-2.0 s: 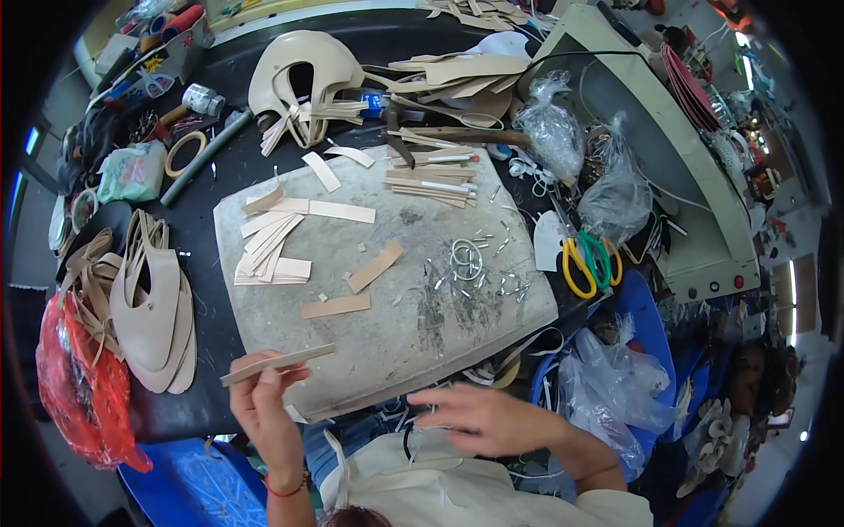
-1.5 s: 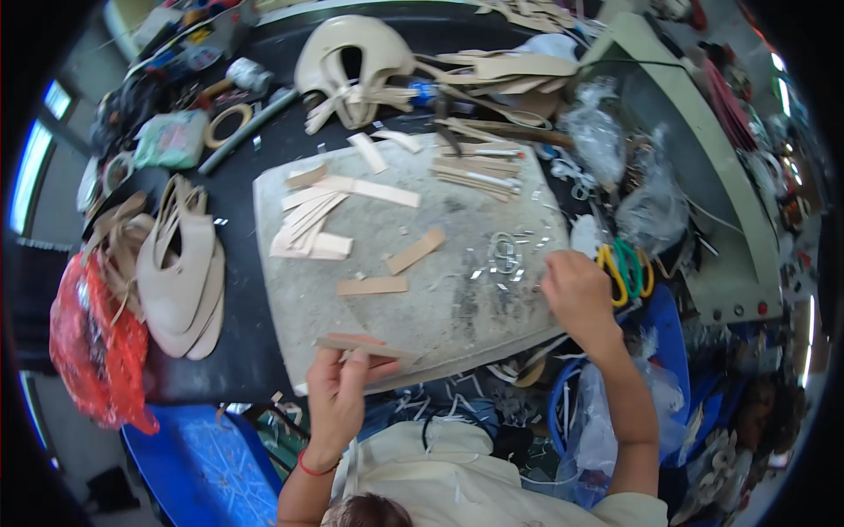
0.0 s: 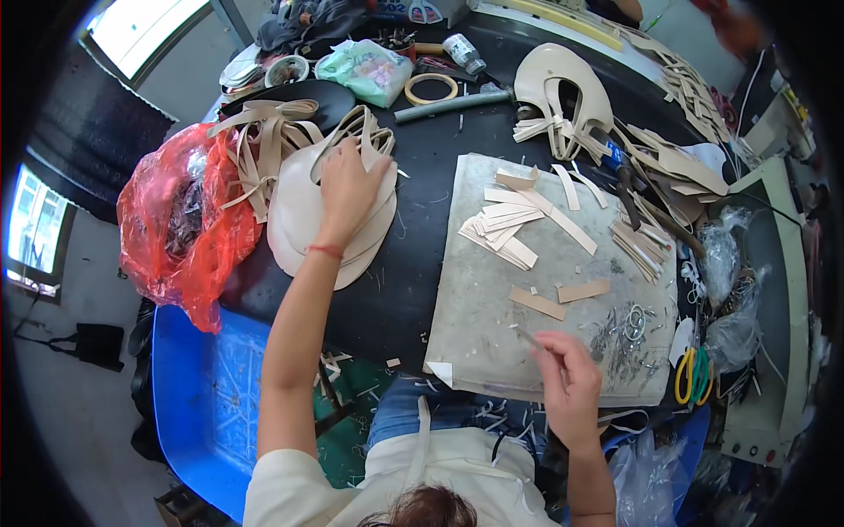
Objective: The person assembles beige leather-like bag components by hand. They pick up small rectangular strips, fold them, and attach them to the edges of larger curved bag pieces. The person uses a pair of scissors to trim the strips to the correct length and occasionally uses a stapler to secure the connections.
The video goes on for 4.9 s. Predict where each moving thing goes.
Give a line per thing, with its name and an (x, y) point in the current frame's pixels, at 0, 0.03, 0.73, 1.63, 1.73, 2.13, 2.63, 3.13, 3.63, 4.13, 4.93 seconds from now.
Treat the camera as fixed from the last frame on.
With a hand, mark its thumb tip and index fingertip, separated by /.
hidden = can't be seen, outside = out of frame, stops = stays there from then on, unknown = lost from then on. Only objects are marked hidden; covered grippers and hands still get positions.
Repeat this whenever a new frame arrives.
narrow beige strip: (530, 339) (526, 341) (510, 357) (517, 383) (516, 380) (513, 374) (431, 345) (438, 347) (521, 373) (521, 371) (432, 275)
curved beige leather piece: (306, 211) (305, 209) (414, 347) (439, 346) (442, 346) (438, 346) (396, 343) (399, 344) (448, 362) (445, 358) (387, 216)
wide tan rectangular strip: (537, 303) (537, 303) (537, 303) (537, 303) (537, 303) (537, 303) (537, 303) (520, 349) (527, 365) (523, 366) (435, 272)
left hand: (385, 157)/(369, 146) (380, 154)/(363, 143) (467, 370)/(471, 335) (487, 382)/(493, 363) (485, 377)/(491, 363) (489, 373)/(494, 365) (402, 349)/(410, 338) (416, 353)/(417, 342) (507, 372)/(504, 359) (505, 370)/(502, 347) (413, 275)/(421, 250)
right hand: (545, 353)/(544, 338) (544, 355)/(542, 341) (524, 365)/(523, 351) (509, 382)/(524, 364) (513, 384)/(534, 364) (512, 379)/(530, 354) (526, 355)/(531, 331) (538, 359)/(541, 348) (544, 371)/(545, 363) (559, 365)/(576, 354) (641, 259)/(642, 256)

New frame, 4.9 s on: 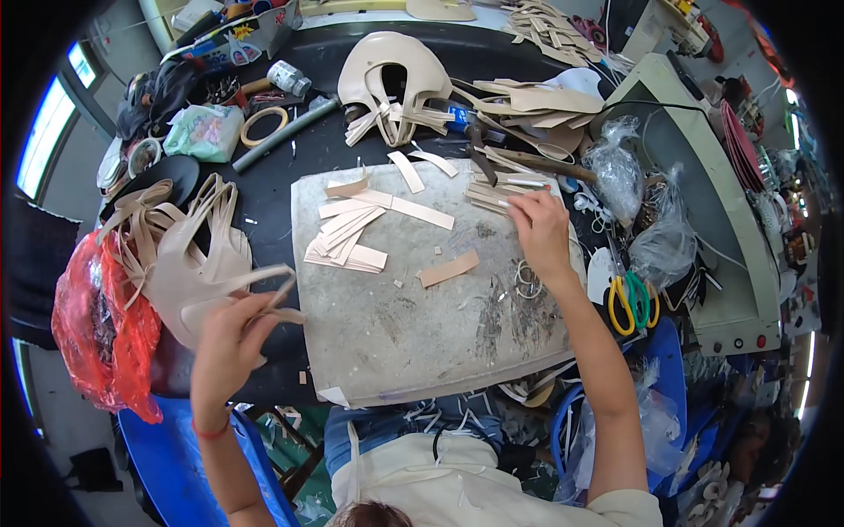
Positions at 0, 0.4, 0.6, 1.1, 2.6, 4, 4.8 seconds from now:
narrow beige strip: (283, 316) (272, 326) (272, 326) (272, 326) (272, 326) (272, 326) (280, 411)
curved beige leather piece: (198, 290) (191, 311) (191, 311) (191, 311) (191, 311) (191, 311) (288, 291)
wide tan rectangular strip: (286, 312) (276, 321) (276, 321) (276, 321) (276, 321) (276, 321) (280, 407)
narrow beige strip: hidden hidden (493, 200) (398, 350) (375, 365) (404, 331) (348, 372)
left hand: (265, 323)/(264, 298) (281, 328)/(269, 297) (368, 374)/(364, 348) (412, 368)/(415, 353) (365, 364)/(379, 356) (280, 284)/(272, 275) (322, 420)/(310, 390)
right hand: (513, 209)/(514, 206) (519, 204)/(520, 199) (514, 205)/(513, 196) (446, 345)/(440, 331) (504, 340)/(504, 329) (424, 349)/(417, 337) (373, 382)/(366, 371)

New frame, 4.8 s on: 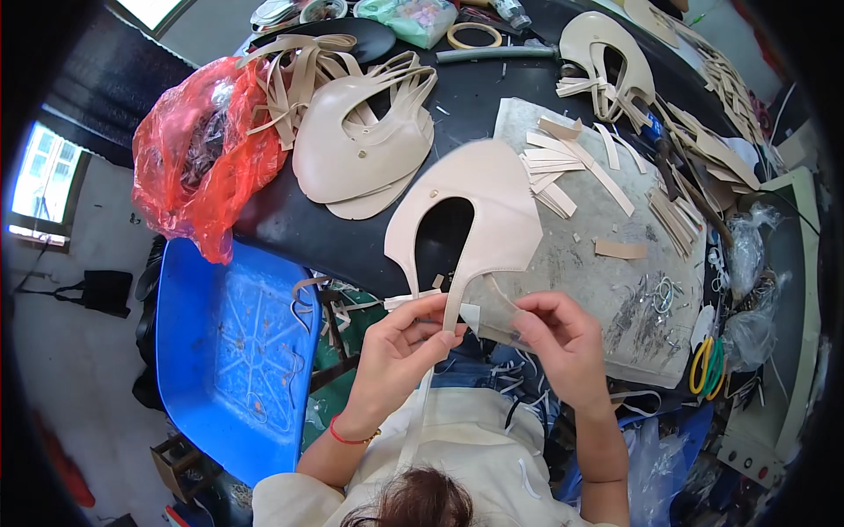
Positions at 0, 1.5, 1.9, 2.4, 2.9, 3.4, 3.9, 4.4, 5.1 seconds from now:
narrow beige strip: (401, 304) (418, 309) (418, 309) hidden hidden hidden (434, 291) stops
curved beige leather piece: (472, 191) (485, 192) (482, 194) (461, 193) (436, 188) (532, 186) (521, 178) (529, 185) (531, 192)
wide tan rectangular strip: (401, 300) (419, 305) (419, 305) hidden hidden hidden (437, 285) stops
narrow beige strip: (505, 296) (502, 326) (499, 325) (467, 312) (462, 306) (539, 317) (535, 318) (532, 316) (511, 312)
stack of pale rectangular strips: (554, 198) (554, 198) (554, 198) (556, 192) (518, 294) (529, 302) stops
wide beige rectangular strip: hidden hidden hidden hidden hidden (543, 308) (540, 308) (532, 311) (514, 309)
left hand: (451, 333)/(448, 297) (469, 323)/(478, 309) (472, 322)/(479, 313) (440, 310)/(441, 301) (430, 302)/(432, 293) (527, 312)/(519, 292) (520, 297)/(514, 273) (501, 300)/(504, 278) (512, 324)/(508, 299)
right hand: (528, 318)/(522, 303) (500, 330)/(514, 311) (501, 329)/(508, 315) (566, 240)/(568, 222) (556, 328)/(555, 302) (566, 319)/(568, 302) (557, 315)/(571, 300) (519, 330)/(528, 305) (536, 316)/(534, 302)

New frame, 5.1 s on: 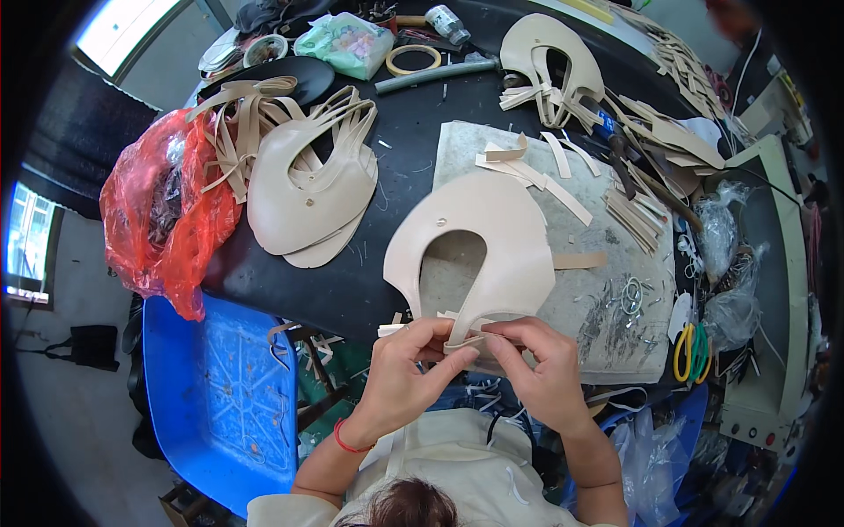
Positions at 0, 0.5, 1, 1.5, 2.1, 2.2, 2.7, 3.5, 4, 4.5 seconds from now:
curved beige leather piece: (475, 220) (482, 229) (482, 227) (564, 73) (556, 45) stops
narrow beige strip: (468, 343) (467, 345) (491, 350) hidden hidden hidden hidden hidden hidden hidden
wide beige rectangular strip: (471, 339) (470, 343) (491, 344) hidden hidden hidden hidden hidden hidden hidden
narrow beige strip: hidden hidden hidden hidden hidden (621, 216) (496, 348) (489, 347) (487, 337) (489, 337)
left hand: (471, 354)/(464, 330) (469, 354)/(467, 349) (455, 348)/(458, 332) (577, 151)/(571, 126) (505, 297)/(527, 272) (485, 378)/(504, 344) (511, 368)/(517, 352) (476, 351)/(481, 348) (476, 335)/(493, 327) (483, 338)/(499, 333)
right hand: (493, 343)/(490, 330) (491, 346)/(487, 335) (487, 355)/(484, 342) (571, 335)/(569, 316) (638, 231)/(641, 228) (635, 231)/(638, 229) (534, 364)/(543, 352) (564, 359)/(565, 355) (646, 358)/(652, 342) (545, 370)/(545, 352)

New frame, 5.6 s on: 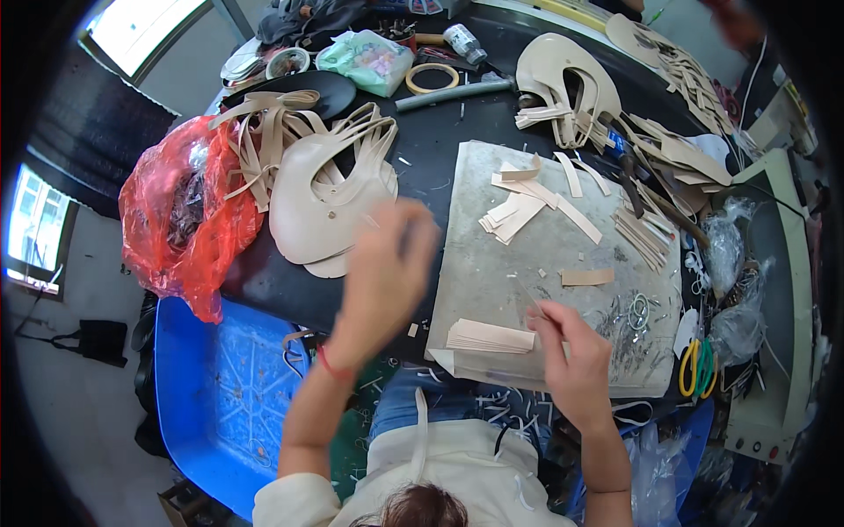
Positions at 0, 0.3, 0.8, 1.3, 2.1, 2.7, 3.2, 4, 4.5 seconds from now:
narrow beige strip: (530, 298) (516, 302) (463, 339) (467, 348) (489, 378) (487, 373) (495, 341) (486, 337) (481, 348)
curved beige leather piece: (327, 207) (290, 191) (371, 326) (386, 330) (386, 349) (383, 353) (388, 343) (388, 353) (384, 346)
wide beige rectangular strip: hidden hidden hidden hidden hidden hidden (502, 334) (488, 331) (483, 343)
left hand: (429, 237)/(420, 221) (354, 155)/(340, 143) (437, 359)/(442, 329) (463, 366)/(467, 336) (460, 377)/(467, 357) (463, 373)/(470, 368) (477, 338)/(472, 322) (470, 326)/(466, 303) (459, 345)/(454, 311)
right hand: (538, 331)/(534, 307) (533, 329)/(527, 308) (494, 356)/(488, 342) (486, 357)/(484, 348) (486, 380)/(499, 364) (488, 379)/(503, 358) (533, 336)/(537, 325) (618, 283)/(621, 278) (648, 237)/(646, 231)

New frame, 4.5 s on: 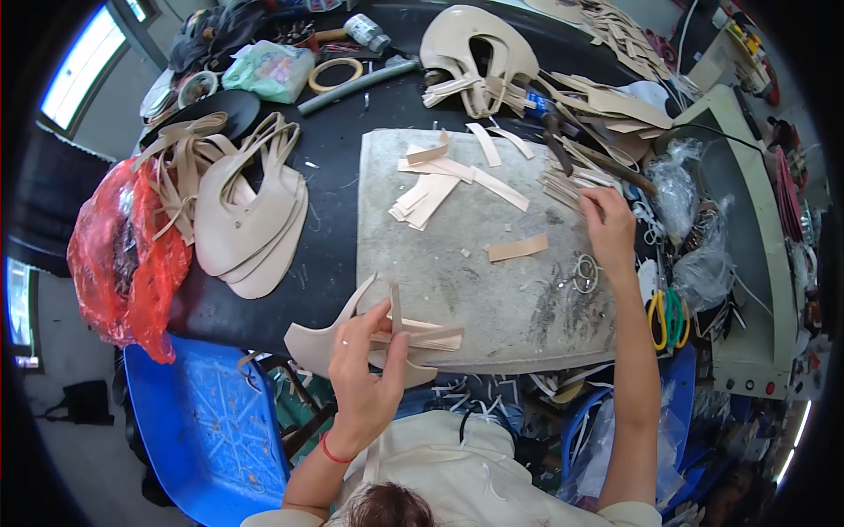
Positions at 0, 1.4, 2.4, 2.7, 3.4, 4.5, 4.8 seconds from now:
narrow beige strip: (425, 337) (333, 236) (333, 236) (333, 236) (333, 236) (236, 367) hidden
curved beige leather piece: (327, 349) (266, 297) (266, 297) (266, 297) (266, 297) (245, 208) (326, 233)
wide beige rectangular strip: (426, 332) (334, 230) (334, 230) (334, 230) (334, 230) (235, 362) hidden
narrow beige strip: (567, 195) (432, 340) (432, 337) (438, 339) (430, 330) (436, 294) (384, 324)
left hand: (395, 338)/(383, 305) (437, 348)/(434, 339) (421, 335)/(436, 327) (424, 339)/(442, 334) (422, 332)/(436, 324) (313, 331)/(297, 269) (366, 355)/(355, 317)
right hand: (590, 197)/(587, 191) (461, 340)/(459, 331) (591, 317)/(593, 309) (596, 310)/(591, 295) (476, 355)/(490, 331) (460, 314)/(449, 299) (409, 329)/(399, 316)

